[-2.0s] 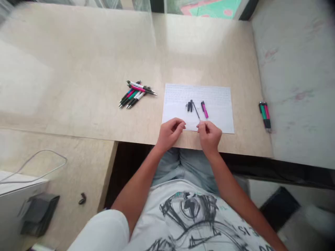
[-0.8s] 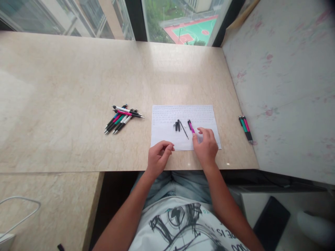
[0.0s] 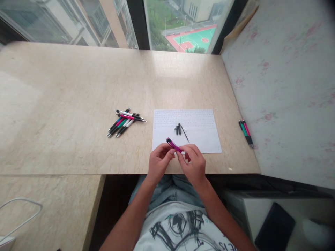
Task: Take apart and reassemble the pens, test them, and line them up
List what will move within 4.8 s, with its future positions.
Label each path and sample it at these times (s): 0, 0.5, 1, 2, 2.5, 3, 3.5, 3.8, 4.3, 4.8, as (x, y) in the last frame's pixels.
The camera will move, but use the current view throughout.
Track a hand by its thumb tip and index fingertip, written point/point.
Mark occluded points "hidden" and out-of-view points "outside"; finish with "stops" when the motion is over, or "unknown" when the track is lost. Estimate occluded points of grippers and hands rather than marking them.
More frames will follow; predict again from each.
purple pen barrel: (174, 145) (170, 143) (166, 143) stops
left hand: (175, 150)/(175, 148) (174, 146)/(174, 143) (171, 145)/(170, 142) (169, 145)/(170, 142) (169, 144)/(169, 141) (167, 143)/(167, 141) stops
right hand: (180, 152)/(178, 150) (183, 153)/(178, 149) (188, 148)/(183, 147) (189, 132)/(184, 129) (188, 131)/(184, 131) (189, 131)/(186, 132) (176, 148)/(175, 147) (175, 149)/(173, 149) (174, 148)/(172, 149) (177, 146)/(173, 146)

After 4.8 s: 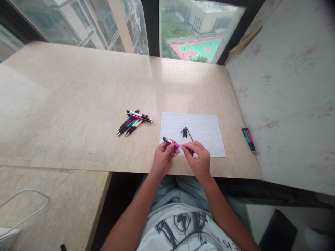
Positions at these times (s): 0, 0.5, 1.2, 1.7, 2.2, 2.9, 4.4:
thin ink refill: (189, 134) (189, 134) (190, 135) (190, 140) (186, 149) (185, 151) (184, 147)
left hand: (174, 144)/(175, 143) (165, 142)/(167, 142) (170, 144)/(171, 143) (168, 143)/(169, 141) (166, 142)/(167, 140) (175, 145)/(175, 144) (172, 143)/(171, 142)
right hand: (185, 147)/(182, 147) (193, 143)/(194, 144) (195, 143)/(195, 144) (197, 148)/(197, 145) (198, 152)/(195, 153) (194, 153)/(191, 153) (192, 138)/(192, 139)

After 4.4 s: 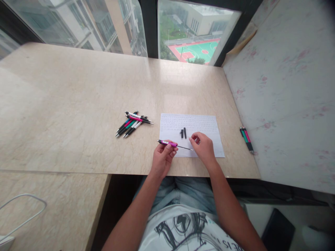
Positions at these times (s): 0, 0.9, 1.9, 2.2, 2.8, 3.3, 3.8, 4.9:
slim black pen tube: (185, 133) (185, 133) (185, 133) (185, 133) (199, 136) (201, 148) (198, 148) (187, 149)
right hand: (191, 138)/(191, 140) (198, 150)/(198, 151) (188, 149)/(186, 143) (186, 138)/(188, 135) (203, 143)/(203, 140) (206, 151)/(203, 149) (205, 151)/(202, 150) (192, 149)/(190, 155)

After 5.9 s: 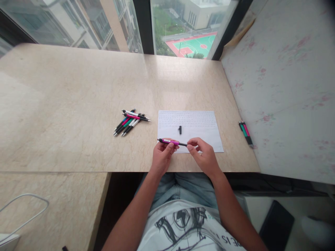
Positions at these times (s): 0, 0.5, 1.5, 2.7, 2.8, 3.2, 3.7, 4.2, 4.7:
black rubber pen grip: (181, 130) (181, 130) (181, 130) (181, 130) (181, 130) (185, 128) (199, 147) (195, 144) (183, 144)
right hand: (189, 145)/(188, 147) (188, 145)/(187, 147) (189, 141)/(191, 157) (180, 132)/(183, 132) (177, 133)/(182, 131) (187, 132)/(187, 133) (202, 149)/(201, 147) (197, 146)/(196, 144) (184, 147)/(183, 137)

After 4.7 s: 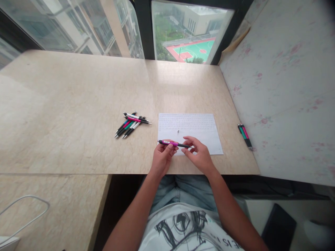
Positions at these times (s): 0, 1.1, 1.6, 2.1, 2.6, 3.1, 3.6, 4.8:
purple pen barrel: (169, 143) (169, 143) (170, 143) (170, 143) (170, 143) (170, 144) (170, 144) (202, 135)
black rubber pen grip: (183, 146) (184, 145) (184, 145) (185, 145) (184, 147) (185, 148) (184, 149) (191, 145)
small silver pen tip: (178, 131) (199, 146) (192, 147) (192, 146) hidden hidden hidden (186, 150)
left hand: (173, 144)/(172, 142) (173, 144)/(172, 142) (174, 145)/(173, 142) (174, 145)/(173, 142) (175, 145)/(174, 143) (175, 145)/(174, 144) (175, 146)/(174, 144) (162, 146)/(163, 145)
right hand: (184, 149)/(183, 139) (199, 147)/(199, 145) (195, 149)/(193, 147) (193, 147)/(191, 147) (191, 147)/(190, 151) (191, 148)/(190, 155) (189, 148)/(189, 158) (194, 143)/(210, 127)

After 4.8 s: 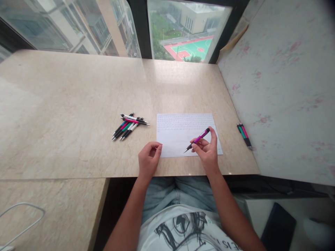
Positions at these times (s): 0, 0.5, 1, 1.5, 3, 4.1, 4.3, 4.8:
purple pen barrel: (202, 136) (201, 135) (201, 137) (180, 135) (179, 132) stops
small silver pen tip: (185, 151) (186, 149) (180, 145) hidden hidden hidden hidden hidden
right hand: (193, 145)/(210, 128) (194, 143)/(210, 127) (184, 137)/(188, 137) (164, 128)/(165, 131) (165, 128)/(167, 135) stops

